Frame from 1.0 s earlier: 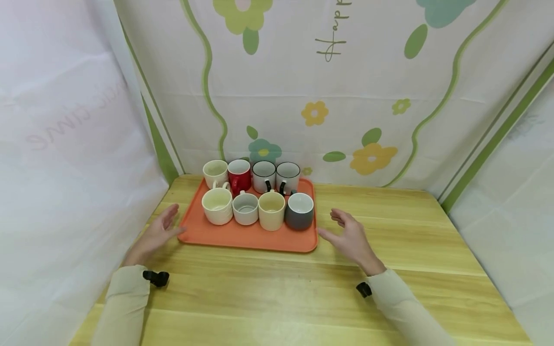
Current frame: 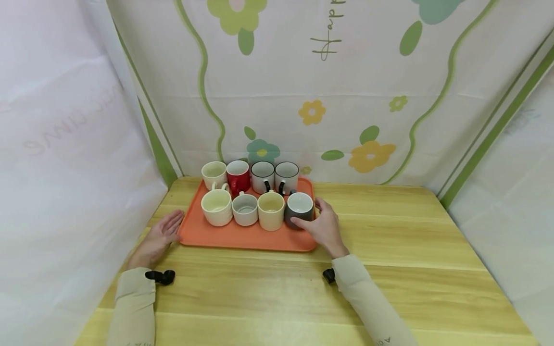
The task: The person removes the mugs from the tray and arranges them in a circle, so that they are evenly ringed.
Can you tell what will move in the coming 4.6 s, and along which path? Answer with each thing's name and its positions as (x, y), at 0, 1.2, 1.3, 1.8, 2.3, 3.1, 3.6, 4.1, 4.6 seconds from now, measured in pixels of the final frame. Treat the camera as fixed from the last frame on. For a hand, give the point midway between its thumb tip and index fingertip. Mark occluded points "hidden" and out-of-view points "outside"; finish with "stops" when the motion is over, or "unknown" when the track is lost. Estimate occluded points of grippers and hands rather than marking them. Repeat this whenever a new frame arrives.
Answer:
dark gray mug: (299, 210) (299, 210) (299, 210) (298, 214) (303, 212) (332, 209) (335, 213) stops
right hand: (303, 209) (300, 209) (301, 209) (300, 213) (307, 212) (339, 206) (342, 210) (345, 208) (348, 204)

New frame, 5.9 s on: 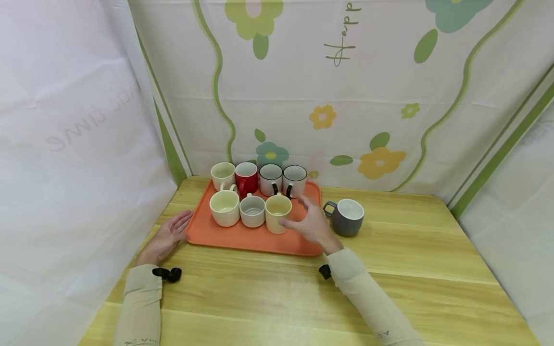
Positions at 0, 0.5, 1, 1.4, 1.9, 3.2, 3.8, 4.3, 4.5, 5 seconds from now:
tall pale yellow mug: (278, 214) (277, 213) (278, 214) (278, 218) (291, 228) (386, 230) (379, 205) (374, 210) stops
right hand: (287, 207) (278, 206) (274, 207) (274, 212) (288, 224) (391, 224) (382, 199) (377, 203) (376, 204) (382, 192)

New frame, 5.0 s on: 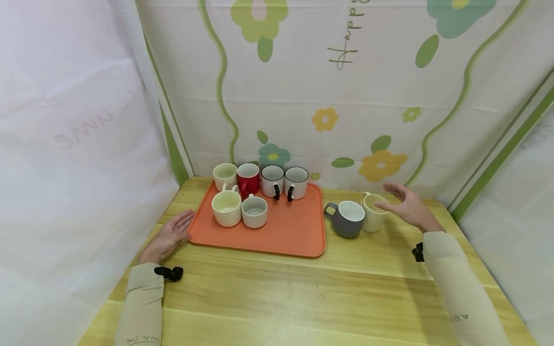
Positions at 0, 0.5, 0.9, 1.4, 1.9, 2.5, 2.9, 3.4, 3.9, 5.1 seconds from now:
short white mug: (255, 211) (255, 211) (255, 211) (255, 211) (254, 211) (261, 216) (285, 231) (347, 251) (402, 240) (400, 222)
right hand: (383, 194) (339, 195) (291, 198) (261, 203) (250, 208) (256, 213) (282, 228) (347, 250) (406, 238) (405, 218)

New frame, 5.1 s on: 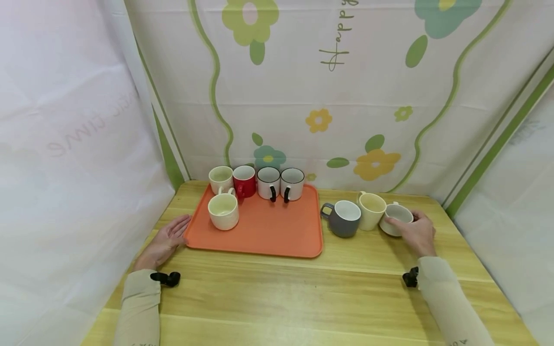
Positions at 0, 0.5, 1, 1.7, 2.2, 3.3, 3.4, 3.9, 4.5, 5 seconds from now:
wide cream mug: (223, 211) (223, 211) (223, 211) (223, 211) (223, 211) (225, 213) (227, 216) (272, 231) (395, 262) (433, 246)
right hand: (400, 216) (399, 217) (388, 196) (278, 199) (238, 205) (222, 209) (223, 212) (269, 227) (401, 257) (442, 243)

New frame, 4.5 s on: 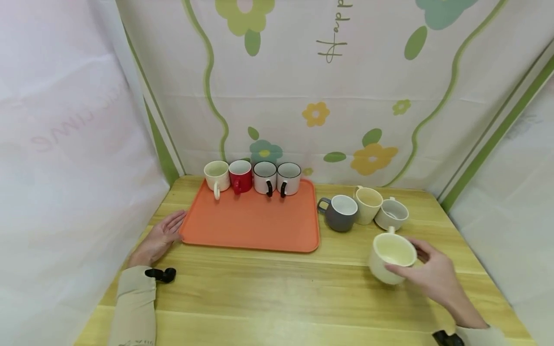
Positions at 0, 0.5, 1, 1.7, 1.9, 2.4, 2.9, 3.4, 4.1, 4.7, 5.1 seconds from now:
wide cream mug: (391, 258) (430, 241) (420, 235) stops
white mug with black rim and handle: (288, 179) (288, 179) (288, 179) (288, 179) (288, 179) (288, 179) (288, 179) (289, 178) (296, 205) (381, 257) (422, 268)
right hand: (397, 253) (439, 238) (428, 232) (427, 231) (426, 218) (315, 206) (280, 190) (283, 190) (310, 209) (412, 266) (454, 284)

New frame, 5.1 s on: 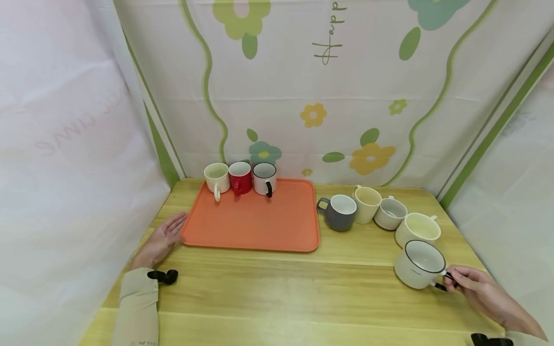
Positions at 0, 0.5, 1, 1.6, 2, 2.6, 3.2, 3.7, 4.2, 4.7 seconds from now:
white mug with black rim and handle: (264, 179) (264, 179) (264, 179) (264, 179) (264, 179) (264, 193) (308, 225) (374, 251) (389, 266) (393, 264)
right hand: (453, 280) (454, 278) (460, 248) (312, 205) (272, 186) (266, 200) (325, 232) (396, 270) (408, 293) (406, 292)

